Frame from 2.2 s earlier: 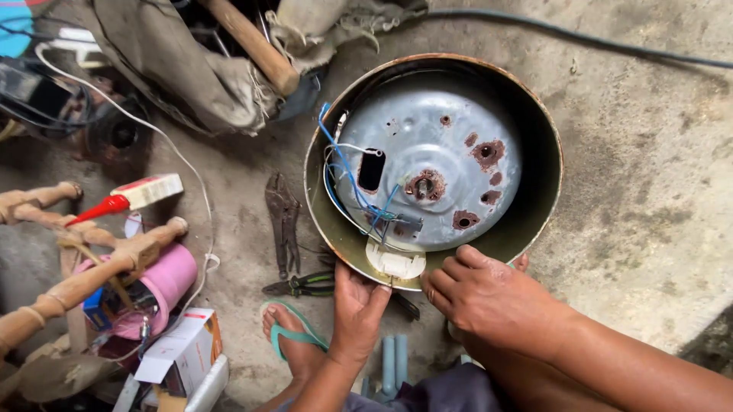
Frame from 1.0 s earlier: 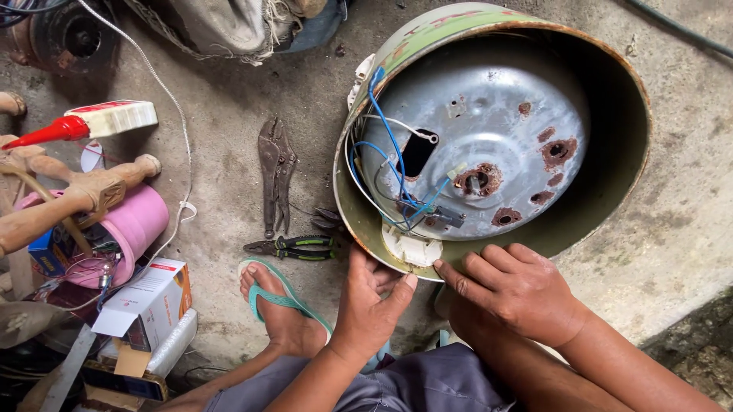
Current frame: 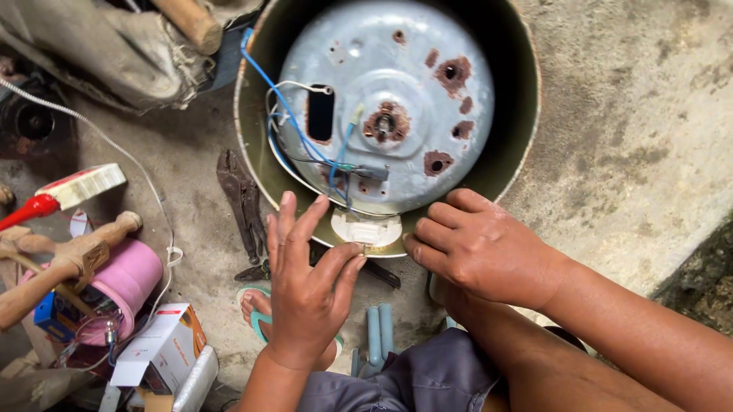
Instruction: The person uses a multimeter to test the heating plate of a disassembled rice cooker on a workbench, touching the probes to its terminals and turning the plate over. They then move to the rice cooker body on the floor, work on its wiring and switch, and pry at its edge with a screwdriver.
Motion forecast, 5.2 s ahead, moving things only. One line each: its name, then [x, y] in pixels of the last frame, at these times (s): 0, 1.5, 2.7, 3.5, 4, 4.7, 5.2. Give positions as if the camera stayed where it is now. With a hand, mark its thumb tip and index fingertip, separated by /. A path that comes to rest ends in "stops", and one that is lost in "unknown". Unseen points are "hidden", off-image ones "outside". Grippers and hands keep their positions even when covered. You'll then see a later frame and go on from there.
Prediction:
green and cream rice cooker body: [387, 114] [374, 113] [374, 128] [374, 126] [328, 100] [359, 33] [366, 137]
left hand: [361, 257]/[355, 249] [361, 260]/[354, 254] [354, 273]/[327, 230] [335, 262]/[282, 219] [324, 235]/[196, 148] [368, 147]/[271, 29] [371, 271]/[261, 225]
right hand: [437, 264]/[417, 247] [444, 261]/[443, 250] [438, 263]/[428, 248] [427, 265]/[418, 252] [419, 220]/[432, 208] [461, 94]/[500, 29] [391, 237]/[423, 201]

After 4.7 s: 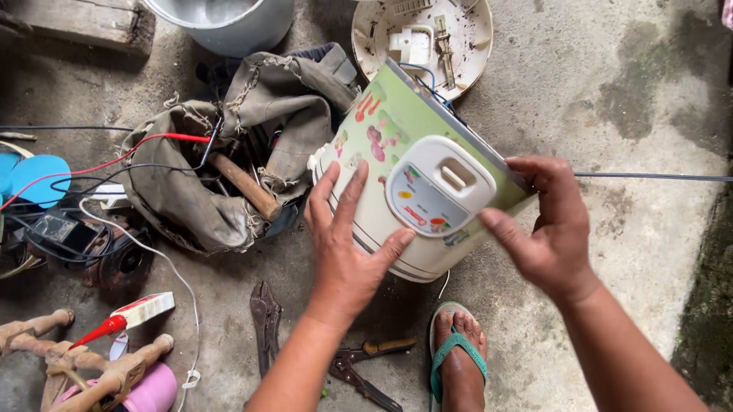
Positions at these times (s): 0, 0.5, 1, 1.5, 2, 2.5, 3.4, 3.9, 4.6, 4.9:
green and cream rice cooker body: [415, 172] [413, 230] [419, 255] [429, 233] [404, 252] [413, 245] [389, 235] [394, 241] [398, 246] [391, 245]
left hand: [414, 237]/[363, 168] [408, 328]/[333, 284] [410, 362]/[323, 315] [385, 329]/[386, 301] [429, 344]/[445, 332] [434, 341]/[452, 336] [462, 365]/[457, 362] [487, 317]/[493, 303] [500, 307]/[503, 280] [493, 307]/[499, 282]
right hand: [477, 211]/[502, 176] [428, 301]/[451, 279] [443, 372]/[445, 359] [450, 340]/[454, 338] [484, 319]/[502, 282] [493, 310]/[502, 278] [485, 315]/[505, 276] [490, 318]/[509, 263] [492, 315]/[504, 261] [489, 314]/[500, 261]

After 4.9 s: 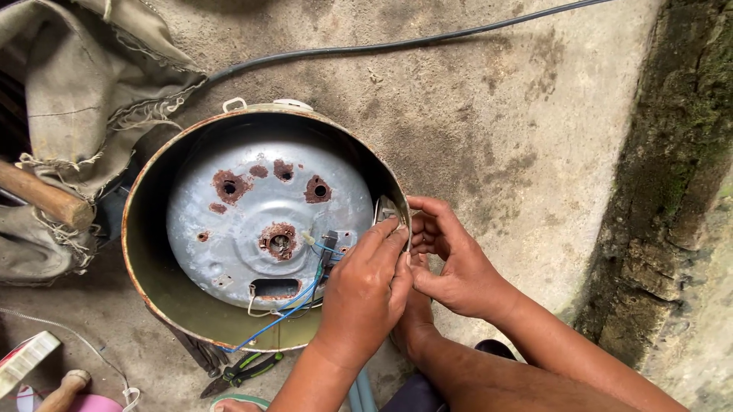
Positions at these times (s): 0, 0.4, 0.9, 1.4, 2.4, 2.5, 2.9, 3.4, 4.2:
green and cream rice cooker body: [266, 227] [267, 219] [274, 210] [286, 207] [277, 235] [256, 233] [244, 235] [238, 238] [214, 283]
left hand: [405, 259]/[404, 229] [396, 266]/[398, 228] [399, 279]/[394, 234] [383, 288]/[382, 256] [219, 330]/[199, 291] [199, 327]/[175, 289] [172, 326]/[141, 297] [165, 324]/[140, 298] [171, 385]/[151, 354]
right hand: [409, 267]/[407, 203] [407, 267]/[412, 200] [409, 268]/[413, 197] [413, 266]/[408, 201] [385, 254]/[392, 197] [376, 254]/[373, 223] [350, 273]/[353, 260] [347, 271]/[332, 246] [318, 341]/[311, 316]

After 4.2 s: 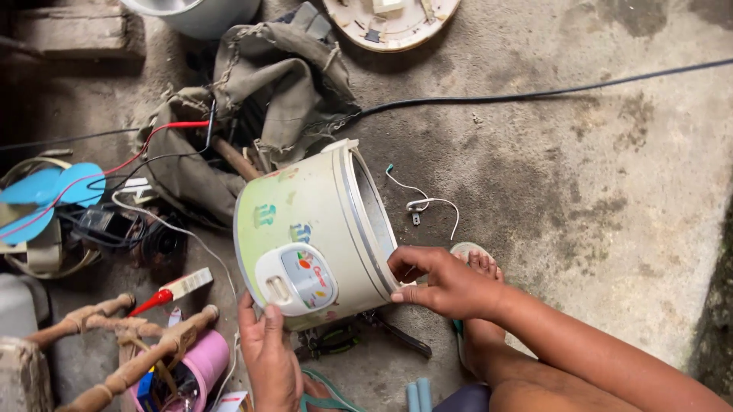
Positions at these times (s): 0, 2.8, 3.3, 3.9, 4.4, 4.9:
green and cream rice cooker body: [317, 235] hidden hidden [295, 305] [305, 288] [250, 243]
screwdriver with lime-green handle: hidden outside outside outside [419, 302] [360, 191]
right hand: [392, 296]/[387, 276] outside outside outside [399, 325]/[401, 287] [324, 230]/[327, 211]

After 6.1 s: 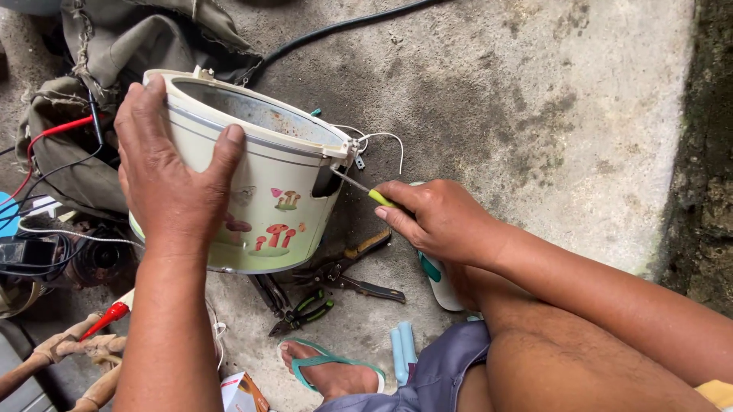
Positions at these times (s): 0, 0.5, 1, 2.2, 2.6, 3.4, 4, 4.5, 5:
green and cream rice cooker body: [240, 177] [244, 183] [246, 184] [252, 185] [251, 183] [243, 185] [240, 182] [224, 181] [226, 177]
screwdriver with lime-green handle: [371, 193] [354, 175] [353, 159] [335, 127] [346, 145] [331, 156] [326, 152] [325, 159] [333, 145]
left hand: [246, 136]/[162, 86] [214, 130]/[145, 86] [210, 126]/[141, 90] [207, 128]/[146, 91] [205, 128]/[141, 92] [220, 134]/[150, 79] [238, 135]/[154, 78] [242, 143]/[151, 81] [249, 143]/[154, 78]
right hand: [380, 215]/[378, 199] [363, 195]/[361, 177] [364, 182]/[365, 156] [385, 109]/[366, 106] [386, 161]/[375, 144] [355, 172]/[348, 151] [357, 173]/[356, 153] [326, 177]/[335, 169] [346, 166]/[338, 139]

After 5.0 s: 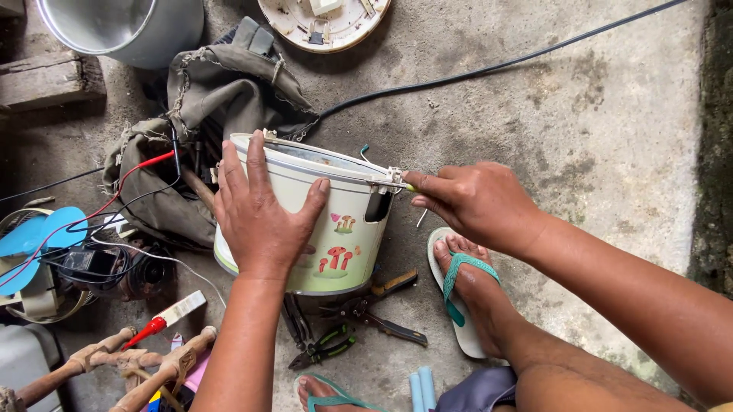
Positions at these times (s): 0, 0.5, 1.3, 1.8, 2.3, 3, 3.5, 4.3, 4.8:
green and cream rice cooker body: [307, 214] [319, 220] [340, 227] [326, 225] [323, 218] [284, 225] [291, 233] [293, 249] [286, 275]
screwdriver with lime-green handle: [402, 185] [411, 177] [403, 209] [398, 205] [398, 212] [381, 231] [390, 227] [385, 243] [403, 280]
left hand: [328, 183]/[255, 130] [324, 189]/[268, 135] [325, 201]/[290, 140] [330, 198]/[290, 135] [341, 203]/[301, 135] [343, 210]/[294, 148] [342, 215]/[297, 151] [344, 222]/[306, 165] [373, 260]/[337, 212]
right hand: [417, 206]/[409, 181] [428, 191]/[425, 178] [428, 212]/[434, 207] [414, 198]/[433, 189] [413, 212]/[426, 205] [417, 251]/[415, 241] [420, 231]/[400, 218] [421, 250]/[418, 241] [427, 295]/[434, 286]

